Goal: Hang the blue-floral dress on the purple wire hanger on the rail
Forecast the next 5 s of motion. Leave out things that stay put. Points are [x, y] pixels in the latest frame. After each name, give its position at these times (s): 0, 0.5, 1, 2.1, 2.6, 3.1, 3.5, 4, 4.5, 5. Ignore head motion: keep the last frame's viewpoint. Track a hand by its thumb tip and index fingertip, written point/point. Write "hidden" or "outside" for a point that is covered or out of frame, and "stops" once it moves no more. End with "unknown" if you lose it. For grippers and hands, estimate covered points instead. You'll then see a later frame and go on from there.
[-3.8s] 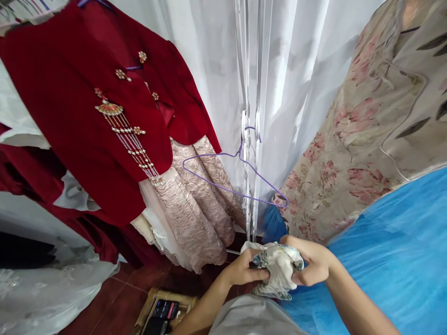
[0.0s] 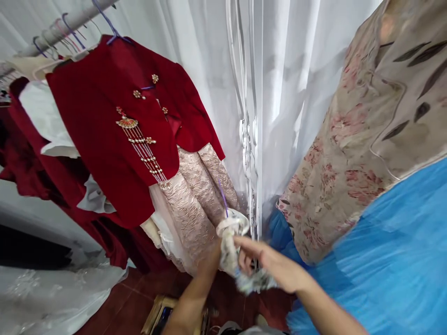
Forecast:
white dress with blue floral print: [239, 253] [245, 233] [247, 227] [235, 247] [240, 224] [238, 210] [255, 212] [249, 215] [243, 221] [239, 217]
right hand: [252, 259]/[224, 241] [259, 290]/[249, 269] [259, 269]/[256, 264] [232, 251]/[236, 246] [240, 239]/[247, 237] [247, 238]/[252, 242] [249, 241]/[249, 242] [258, 201]/[262, 201] [254, 186]/[260, 193] [247, 187]/[252, 196]

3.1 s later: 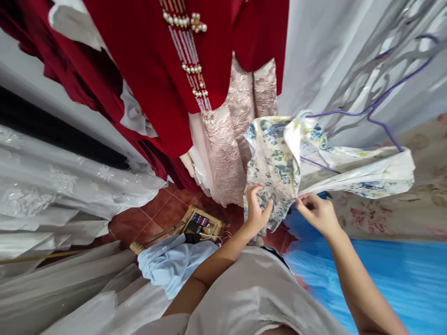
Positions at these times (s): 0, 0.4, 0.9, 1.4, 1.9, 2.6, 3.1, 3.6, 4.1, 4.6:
white dress with blue floral print: [293, 167] [316, 176] [314, 179] [317, 187] [311, 181] [296, 171] [301, 207] [298, 244] [340, 213] [319, 178]
left hand: [271, 201]/[264, 189] [291, 203]/[293, 202] [297, 217]/[298, 221] [316, 177]/[331, 167] [358, 128]/[353, 134] [263, 105]/[258, 107] [280, 183]/[279, 186] [304, 236]/[301, 226] [284, 198]/[276, 201] [253, 135]/[260, 128]
right hand: [296, 200]/[300, 204] [300, 204]/[299, 205] [345, 168]/[346, 168] [372, 145]/[363, 158] [351, 144]/[341, 158] [299, 183]/[298, 190] [304, 199]/[304, 200] [321, 228]/[318, 237] [415, 165]/[397, 166] [396, 160]/[386, 168]

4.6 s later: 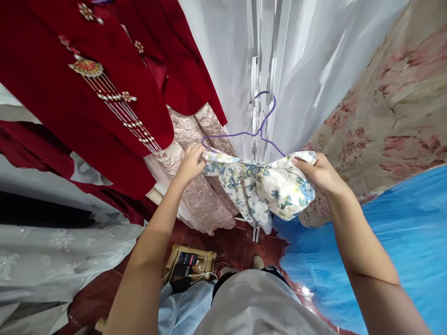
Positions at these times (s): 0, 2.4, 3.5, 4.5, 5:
white dress with blue floral print: [258, 186] [254, 189] [251, 183] [244, 173] [254, 195]
right hand: [289, 162]/[291, 168] [256, 197]/[258, 199] [252, 175]/[249, 181] [247, 177]/[250, 185] [243, 206]/[243, 200]

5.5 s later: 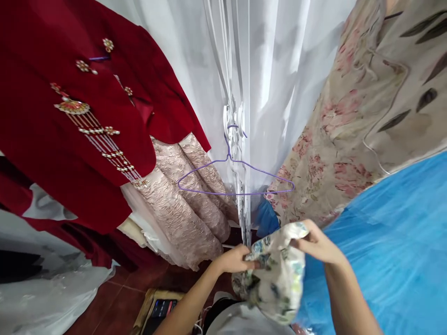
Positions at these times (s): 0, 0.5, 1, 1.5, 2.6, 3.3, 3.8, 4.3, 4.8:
white dress with blue floral print: [276, 272] [269, 223] [234, 208] [218, 208] [204, 249] [219, 221] [218, 211] [216, 216] [229, 222]
left hand: [260, 261]/[256, 265] [239, 236]/[241, 236] [175, 193]/[184, 186] [179, 166]/[192, 162] unknown
right hand: [285, 240]/[290, 246] [280, 160]/[278, 162] [254, 174]/[260, 182] [250, 172]/[254, 178] [192, 326]/[182, 278] [232, 244]/[229, 245] [226, 218]/[232, 229] [225, 230]/[228, 244] [218, 248]/[216, 260]

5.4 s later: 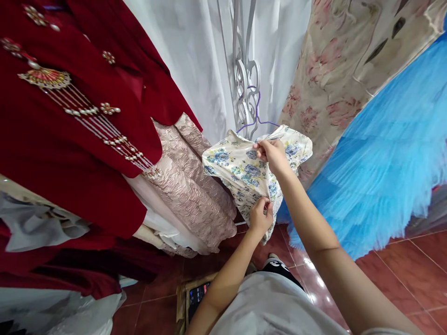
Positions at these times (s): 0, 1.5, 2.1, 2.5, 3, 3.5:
white dress with blue floral print: [255, 175] [263, 162] [249, 178] [254, 221] [279, 210] [271, 187]
left hand: [271, 204]/[271, 205] [252, 126]/[252, 130] [194, 159]/[195, 162] [259, 194]/[263, 197] [256, 211]/[256, 216] [228, 168]/[232, 170]
right hand: [258, 141]/[257, 148] [254, 152]/[259, 165] [252, 192]/[258, 201] [256, 221]/[253, 205] [309, 181]/[311, 183] [271, 149]/[265, 156]

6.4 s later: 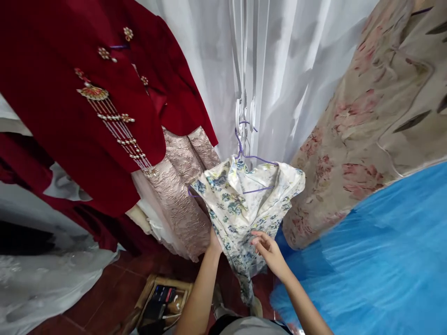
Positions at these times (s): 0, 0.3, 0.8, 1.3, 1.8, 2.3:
white dress with blue floral print: [244, 212] [241, 199] [233, 200] [237, 202] [238, 207] [236, 196]
purple wire hanger: [246, 169] [239, 160] stops
left hand: [222, 218]/[231, 215] [225, 227]/[227, 223] [226, 234]/[228, 229] [233, 242]/[233, 245] [226, 194]/[229, 181] [211, 150]/[214, 152]
right hand: [253, 239]/[251, 234] [244, 219]/[247, 217] [228, 230]/[230, 242] [240, 179]/[238, 189] [242, 179]/[242, 189] [233, 197]/[236, 208]

